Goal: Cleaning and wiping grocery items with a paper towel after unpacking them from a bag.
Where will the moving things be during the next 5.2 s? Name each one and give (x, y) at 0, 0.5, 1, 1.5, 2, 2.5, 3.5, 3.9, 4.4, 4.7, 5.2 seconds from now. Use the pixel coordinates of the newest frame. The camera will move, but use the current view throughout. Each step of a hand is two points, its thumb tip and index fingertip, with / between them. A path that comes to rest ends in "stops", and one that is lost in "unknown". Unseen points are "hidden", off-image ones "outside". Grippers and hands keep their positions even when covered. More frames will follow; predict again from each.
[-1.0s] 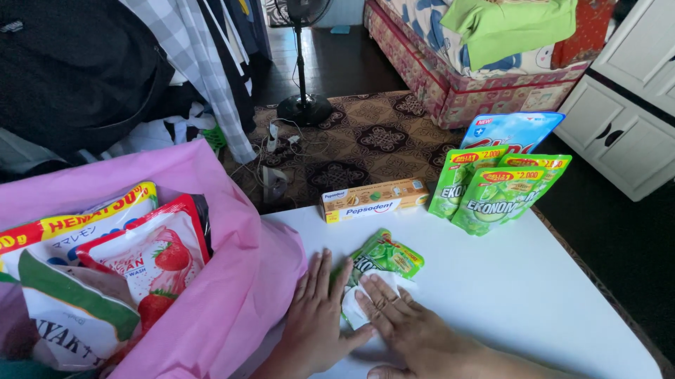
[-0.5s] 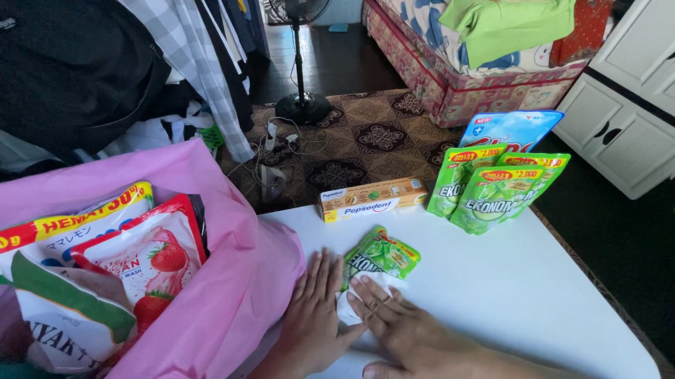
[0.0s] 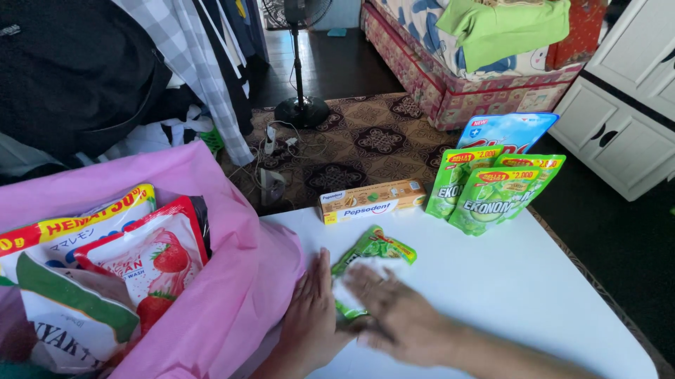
green Ekonomi dish soap pouch: (368, 271) (371, 276) (370, 278) (371, 279) (372, 279) (376, 287) (393, 299) (376, 241) (373, 234) (375, 233) (376, 227)
crumpled white paper towel: (366, 282) (366, 271) (381, 261) (394, 249) (387, 260) (406, 237) (456, 263) (433, 288) (423, 294) (424, 292) (428, 289)
left hand: (370, 325)/(324, 255) (360, 305)/(320, 248) (364, 304)/(324, 249) (365, 304)/(337, 255) (366, 306)/(344, 261) (368, 316)/(347, 270) (380, 260)/(379, 267) (352, 223)/(355, 214) (346, 212)/(346, 192) stops
right hand: (361, 334)/(349, 277) (362, 313)/(350, 271) (365, 302)/(363, 255) (379, 285)/(378, 241) (379, 287)/(367, 255) (412, 255)/(401, 233) (420, 233)/(422, 245) (393, 271)/(368, 244) (386, 275)/(373, 256) (386, 272)/(374, 255) (393, 263)/(387, 250)

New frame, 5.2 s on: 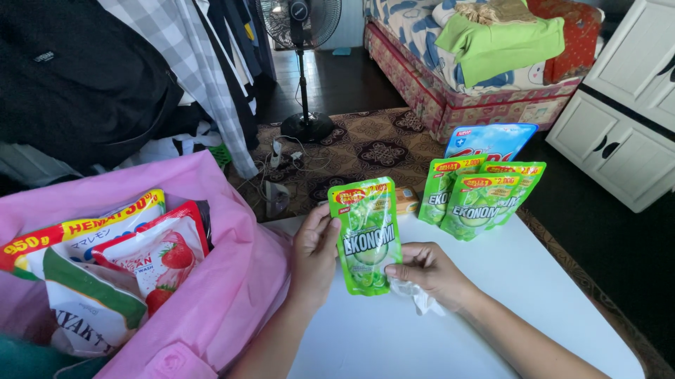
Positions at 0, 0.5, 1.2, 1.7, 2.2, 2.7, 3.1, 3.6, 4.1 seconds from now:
green Ekonomi dish soap pouch: (367, 237) (349, 245) (359, 273) (364, 264) (376, 237) (388, 200) stops
crumpled white paper towel: (418, 297) (380, 305) (418, 337) (413, 326) (433, 293) (423, 262) (421, 260) stops
left hand: (338, 220)/(340, 202) (363, 240)/(360, 230) (327, 229)/(359, 210) (298, 228)/(351, 199) (352, 223)/(349, 215) (372, 186)/(373, 184) (368, 191)/(367, 194) (378, 195)/(372, 194) (388, 219)/(373, 201)
right hand: (384, 271)/(379, 259) (378, 288)/(373, 275) (379, 326)/(364, 316) (384, 293)/(366, 283) (397, 250)/(376, 249) (417, 234)/(407, 234) (412, 232)/(402, 234) (410, 236)/(402, 231) (412, 236)/(404, 228)

